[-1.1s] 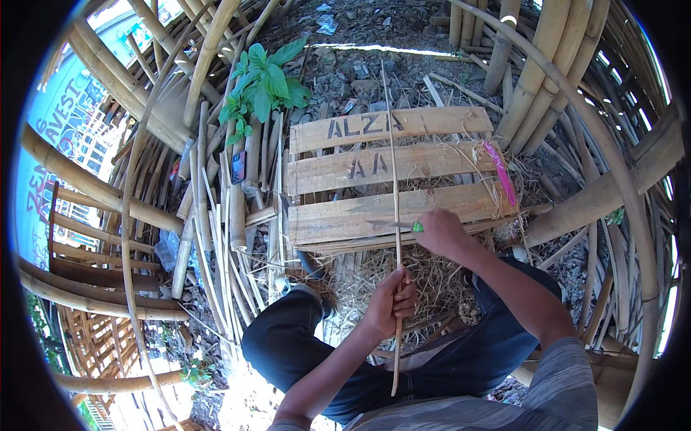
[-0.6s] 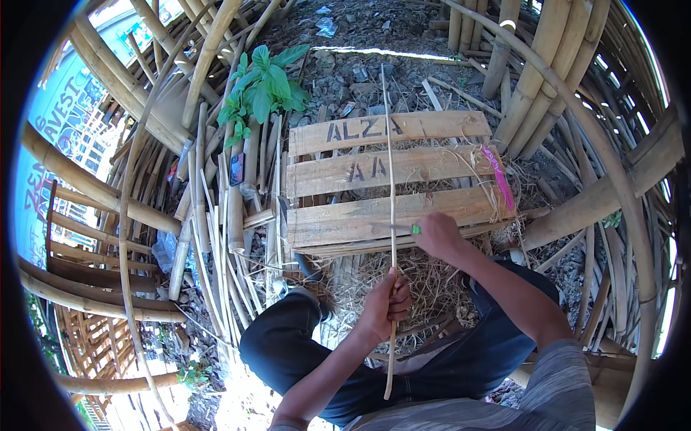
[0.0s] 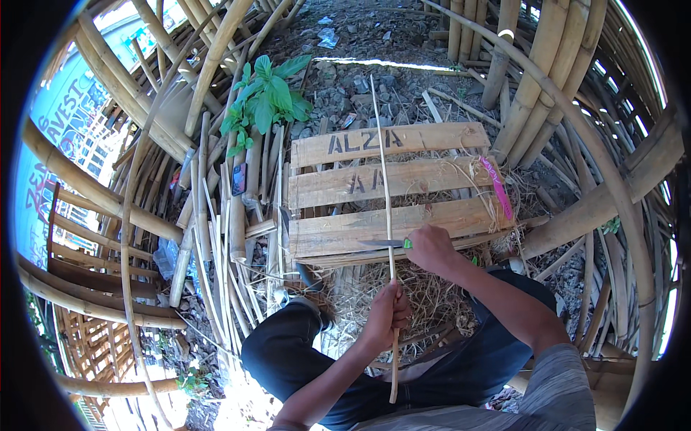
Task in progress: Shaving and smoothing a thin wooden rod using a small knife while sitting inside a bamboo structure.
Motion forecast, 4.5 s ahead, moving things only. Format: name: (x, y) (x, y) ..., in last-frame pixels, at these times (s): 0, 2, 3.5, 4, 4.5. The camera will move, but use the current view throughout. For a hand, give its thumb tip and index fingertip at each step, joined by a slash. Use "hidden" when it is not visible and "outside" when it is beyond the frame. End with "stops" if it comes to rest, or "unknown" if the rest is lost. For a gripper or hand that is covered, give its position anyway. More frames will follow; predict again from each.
small knife with green handle: (405, 244) (410, 248) (419, 214) (408, 231) (391, 255)
right hand: (408, 249)/(414, 248) (415, 253)/(424, 251) (419, 224)/(427, 227) (409, 239)/(419, 242) (398, 259)/(407, 258)

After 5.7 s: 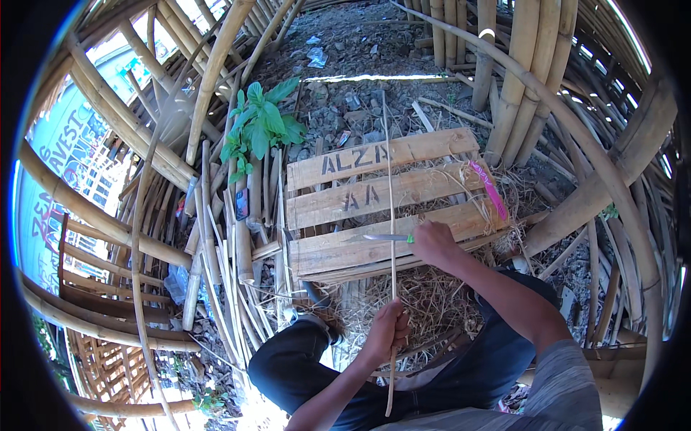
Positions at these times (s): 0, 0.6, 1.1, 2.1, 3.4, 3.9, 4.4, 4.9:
thin wooden rod: (393, 254) (395, 251) (385, 250) (389, 252) (386, 242) (402, 233) (393, 222) (405, 226)
small knife with green handle: (408, 238) (398, 277) (398, 271) (414, 236) (403, 224) (414, 206) (404, 233) (417, 221)
left hand: (397, 300)/(395, 317) (399, 301)/(396, 316) (393, 292)/(392, 308) (397, 298)/(394, 315) (391, 295)/(390, 312) (398, 296)/(392, 314) (389, 261)/(399, 270) (404, 249)/(416, 261)
right hand: (413, 246)/(420, 248) (408, 274)/(415, 269) (406, 270)/(413, 266) (416, 245)/(425, 244) (393, 226)/(395, 243) (400, 213)/(404, 219) (389, 239)/(396, 246) (404, 227)/(415, 239)

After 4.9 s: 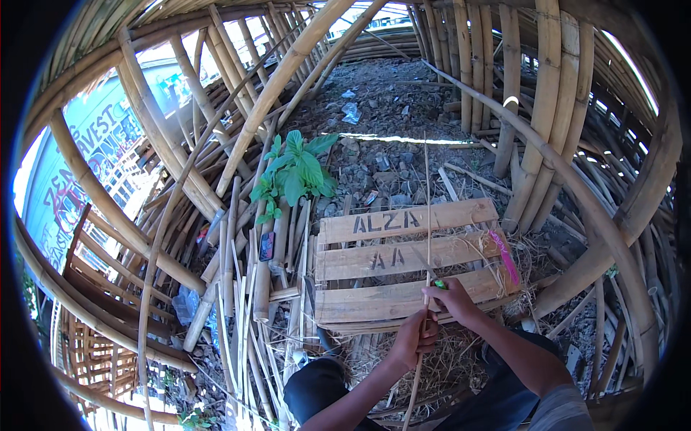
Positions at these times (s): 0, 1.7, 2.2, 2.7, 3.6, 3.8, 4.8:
thin wooden rod: (428, 287) (418, 288) (410, 299) (416, 296) (407, 308) (407, 315) (409, 326)
small knife with green handle: (438, 283) (428, 288) (413, 318) (443, 278) (416, 318) (409, 334) (424, 317)
left hand: (424, 308)/(434, 319) (411, 322)/(414, 333) (408, 322)/(409, 334) (409, 331)/(408, 347) (402, 332)/(402, 346) (403, 338)/(403, 353) (404, 353)/(402, 369)
right hand: (426, 288)/(435, 299) (424, 296)/(426, 304) (413, 325)/(420, 324) (442, 283)/(450, 285) (422, 323)/(428, 321) (422, 337)/(425, 335) (430, 326)/(437, 325)

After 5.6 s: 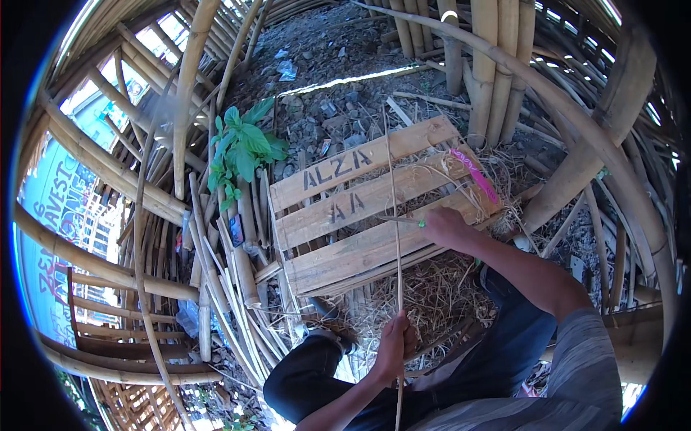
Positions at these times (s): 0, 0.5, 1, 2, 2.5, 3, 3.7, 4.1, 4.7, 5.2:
small knife with green handle: (419, 223) (420, 218) (408, 239) (425, 222) (402, 267) (416, 231) (410, 242) (405, 276) (403, 268) (415, 255)
right hand: (421, 244)/(430, 241) (426, 236)/(432, 235) (417, 243)/(423, 238) (429, 234)/(437, 233) (417, 257)/(423, 254) (424, 240)/(431, 239) (423, 250)/(428, 250) (417, 272)/(423, 271) (413, 264)/(419, 259) (423, 255)/(431, 252)

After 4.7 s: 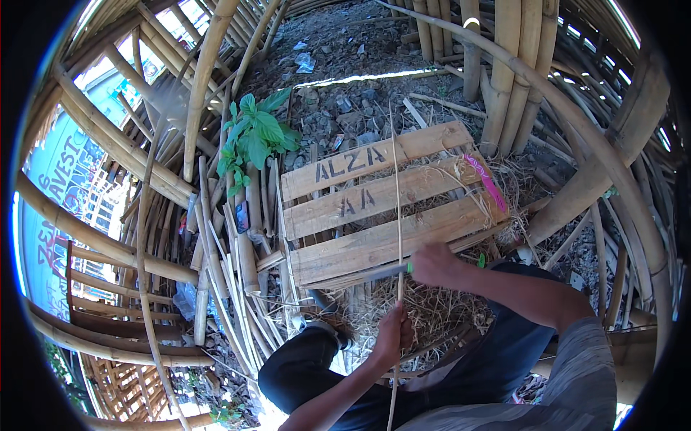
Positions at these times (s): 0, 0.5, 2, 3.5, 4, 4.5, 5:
thin wooden rod: (401, 269) (404, 273) (402, 270) (411, 271) (441, 255) (415, 231) (420, 235)
small knife with green handle: (408, 267) (421, 255) (407, 276) (425, 234) (481, 166) (464, 167) (435, 199)
left hand: (398, 302)/(400, 322) (401, 301)/(405, 321) (402, 310)/(401, 328) (408, 314)/(406, 333) (419, 329)/(416, 349) (405, 308)/(403, 329) (403, 288)/(421, 302)
right hand: (419, 264)/(425, 260) (429, 256)/(438, 254) (420, 276)/(426, 274) (439, 227)/(445, 227) (487, 172)/(492, 175) (449, 165)/(447, 183) (424, 210)/(426, 221)

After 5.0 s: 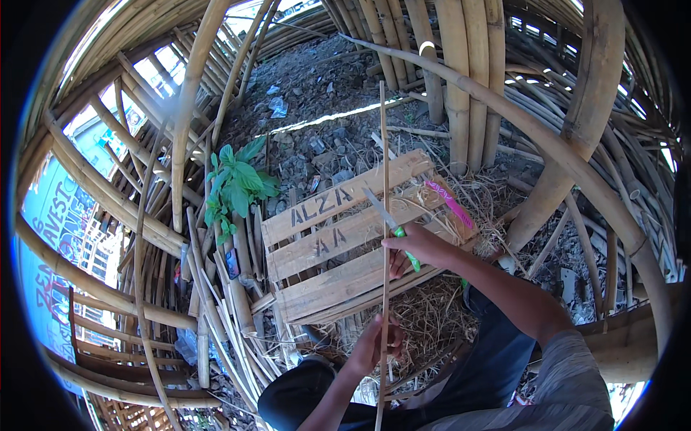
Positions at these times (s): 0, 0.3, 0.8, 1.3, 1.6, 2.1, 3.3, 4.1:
thin wooden rod: (387, 264) (368, 279) (379, 303) (385, 313) (385, 320) (394, 332) (380, 345) (376, 347)
small knife with green handle: (396, 230) (381, 263) (388, 304) (402, 300) (400, 308) (405, 334) (399, 288) (385, 315)
left hand: (377, 315)/(397, 325) (369, 307)/(375, 324) (379, 318)/(381, 335) (386, 337)/(389, 354) (387, 344)/(388, 361) (393, 369)/(394, 385) (385, 398)/(386, 412) (382, 398)/(383, 413)
right hand: (386, 241)/(391, 251) (370, 272)/(384, 279) (391, 308)/(399, 303) (405, 301)/(417, 298) (405, 310)/(411, 307) (411, 331)/(419, 327) (408, 293)/(415, 294) (396, 316)/(403, 315)

